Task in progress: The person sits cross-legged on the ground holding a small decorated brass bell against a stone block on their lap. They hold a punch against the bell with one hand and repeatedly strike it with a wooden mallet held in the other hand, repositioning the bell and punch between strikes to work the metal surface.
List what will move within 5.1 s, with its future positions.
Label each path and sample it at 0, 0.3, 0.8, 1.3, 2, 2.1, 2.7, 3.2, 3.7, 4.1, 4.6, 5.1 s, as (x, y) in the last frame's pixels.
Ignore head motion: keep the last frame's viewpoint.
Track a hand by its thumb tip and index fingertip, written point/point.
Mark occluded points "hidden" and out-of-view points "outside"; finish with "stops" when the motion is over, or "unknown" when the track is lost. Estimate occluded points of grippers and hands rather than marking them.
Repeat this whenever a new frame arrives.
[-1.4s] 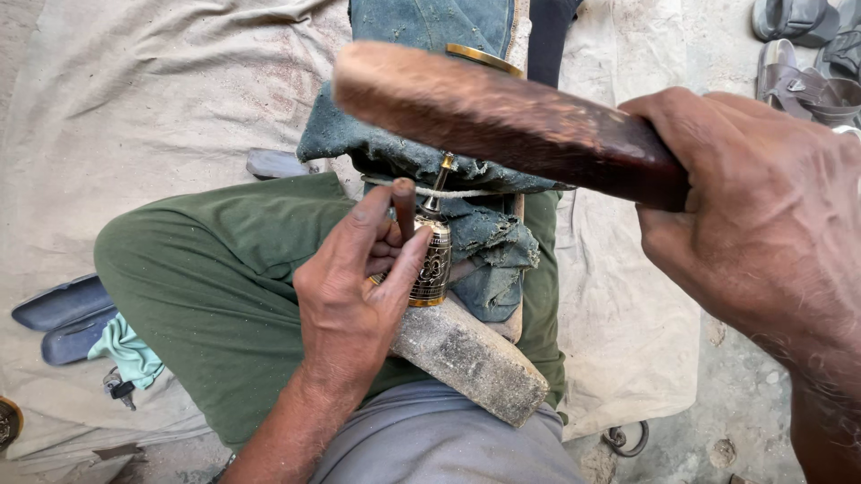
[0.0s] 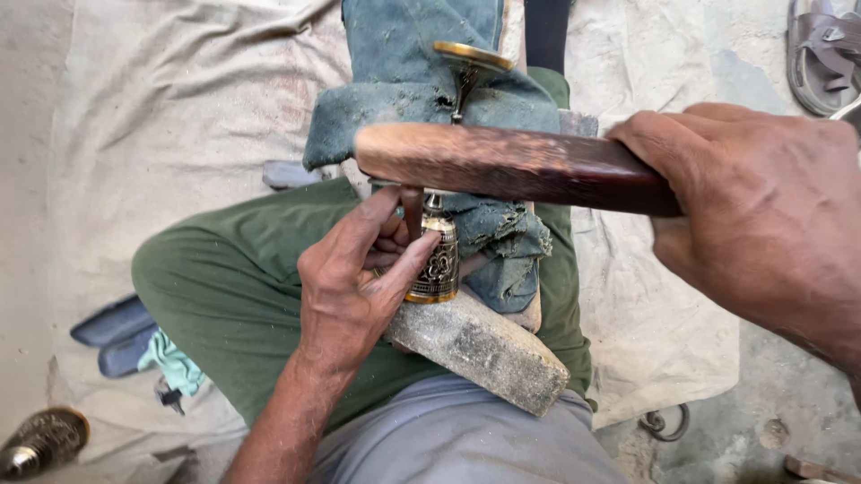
wooden mallet stick: (525, 167) (529, 111) (570, 120) (558, 190) (574, 149) (591, 134) (732, 76) (619, 108) (612, 70) (531, 113) (734, 69) (617, 177)
small rust-brown metal punch: (412, 215) (411, 209) (417, 212) (418, 218) (423, 211) (424, 211) (419, 195) (431, 184) (451, 191) (446, 194) (434, 190) (430, 190)
left hand: (431, 240)/(404, 185) (431, 243)/(410, 184) (429, 246)/(414, 188) (431, 243)/(413, 180) (426, 247)/(419, 184) (429, 246)/(419, 184) (432, 229)/(414, 169) (444, 225)/(429, 169) (453, 228)/(451, 162) (444, 232)/(443, 170) (433, 235)/(444, 159) (423, 231)/(432, 157)
right hand: (651, 202)/(625, 161) (652, 190)/(641, 145) (659, 204)/(651, 156) (658, 217)/(649, 172) (659, 215)/(664, 177) (658, 220)/(665, 184) (632, 155)/(634, 114) (677, 188)/(694, 159) (621, 190)/(626, 161) (619, 189)/(616, 159) (643, 211)/(654, 181) (650, 221)/(661, 201)

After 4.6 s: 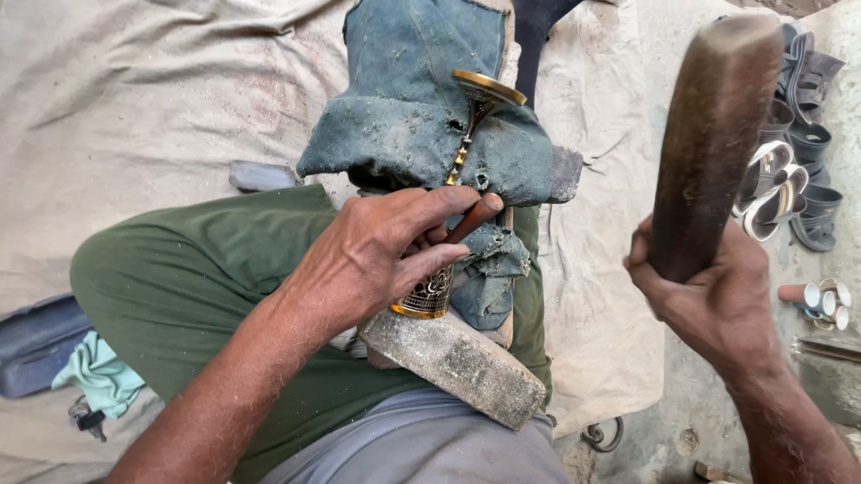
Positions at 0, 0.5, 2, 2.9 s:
wooden mallet stick: (710, 145) (606, 219) (643, 232) (605, 248)
right hand: (631, 251)/(642, 226) (633, 259)/(643, 243) (645, 267)/(654, 245) (649, 276)/(656, 257)

